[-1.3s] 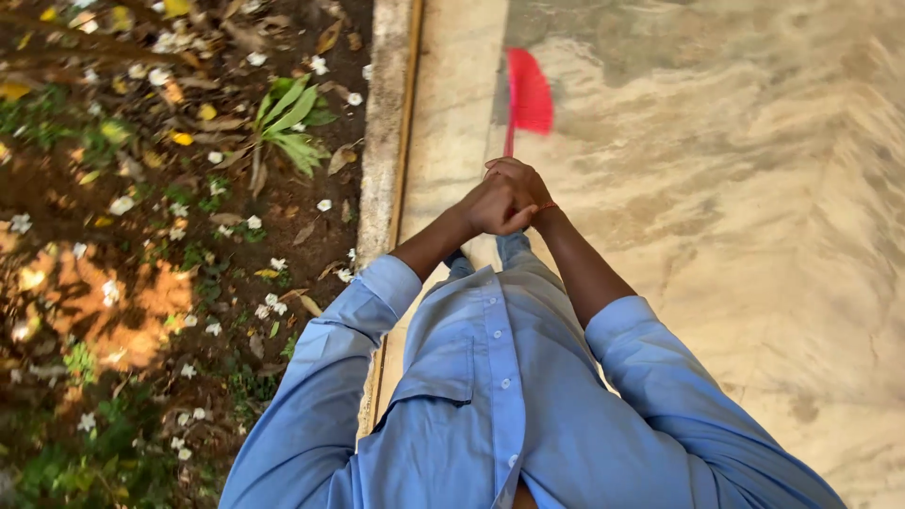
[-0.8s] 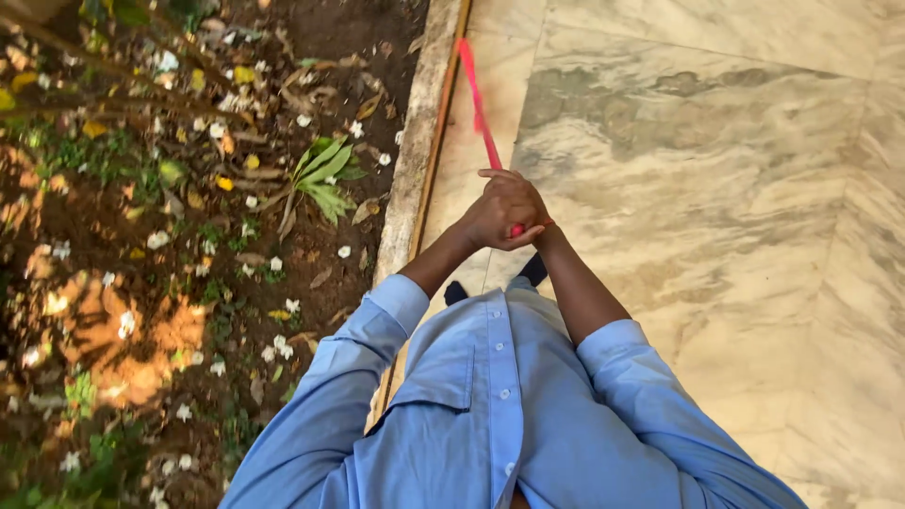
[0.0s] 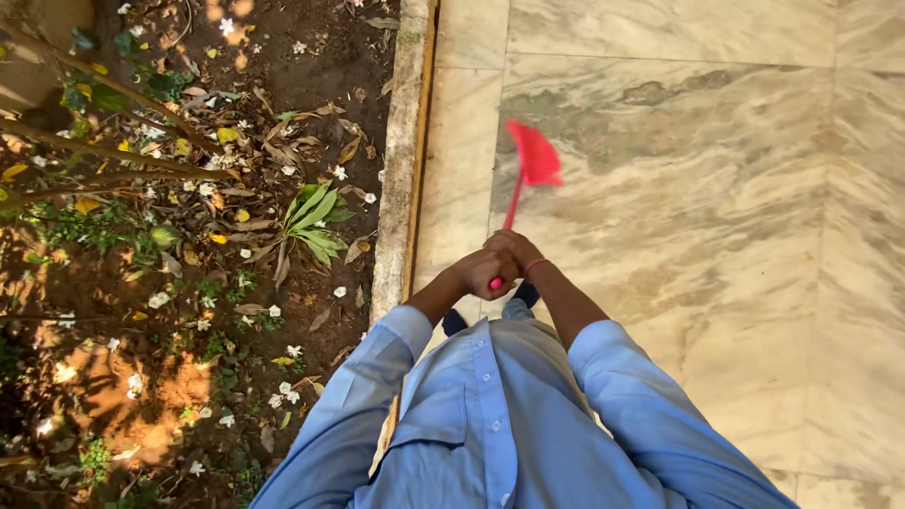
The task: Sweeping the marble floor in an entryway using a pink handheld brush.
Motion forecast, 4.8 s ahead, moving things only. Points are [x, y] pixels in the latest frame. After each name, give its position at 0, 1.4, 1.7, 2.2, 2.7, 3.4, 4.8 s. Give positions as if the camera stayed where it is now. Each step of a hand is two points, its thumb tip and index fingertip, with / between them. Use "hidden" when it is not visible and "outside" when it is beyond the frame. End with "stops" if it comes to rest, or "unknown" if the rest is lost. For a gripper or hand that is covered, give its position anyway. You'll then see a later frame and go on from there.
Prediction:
pink long-handled brush: [516, 195] [549, 150] [484, 145] [656, 147] [607, 164] [641, 93] [631, 2]
left hand: [511, 291]/[500, 287] [552, 166]/[536, 168] [588, 189]/[567, 176] [591, 183]/[588, 152] [641, 203]/[638, 175] [556, 124]/[559, 90] outside
right hand: [497, 259]/[487, 249] [517, 178]/[523, 168] [487, 177]/[485, 165] [592, 166]/[597, 166] [574, 193]/[573, 181] [577, 124]/[588, 114] [584, 12]/[597, 13]

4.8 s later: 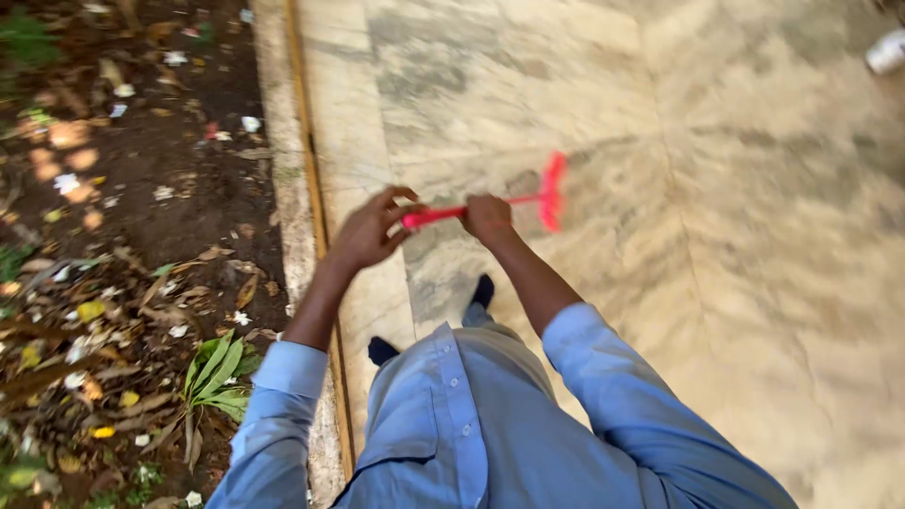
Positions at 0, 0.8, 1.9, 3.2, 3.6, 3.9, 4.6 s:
pink long-handled brush: [498, 204] [389, 190] [418, 145] [371, 119] [421, 97] [344, 54] outside
left hand: [417, 231]/[423, 207] [475, 214]/[477, 194] [484, 153]/[480, 135] [393, 152]/[390, 131] [359, 110]/[350, 88] [414, 89]/[421, 71] outside
right hand: [459, 217]/[471, 212] [428, 228]/[423, 213] [415, 168]/[414, 160] [393, 154]/[385, 147] [414, 135]/[414, 133] [371, 86]/[371, 71] [428, 7]/[424, 1]

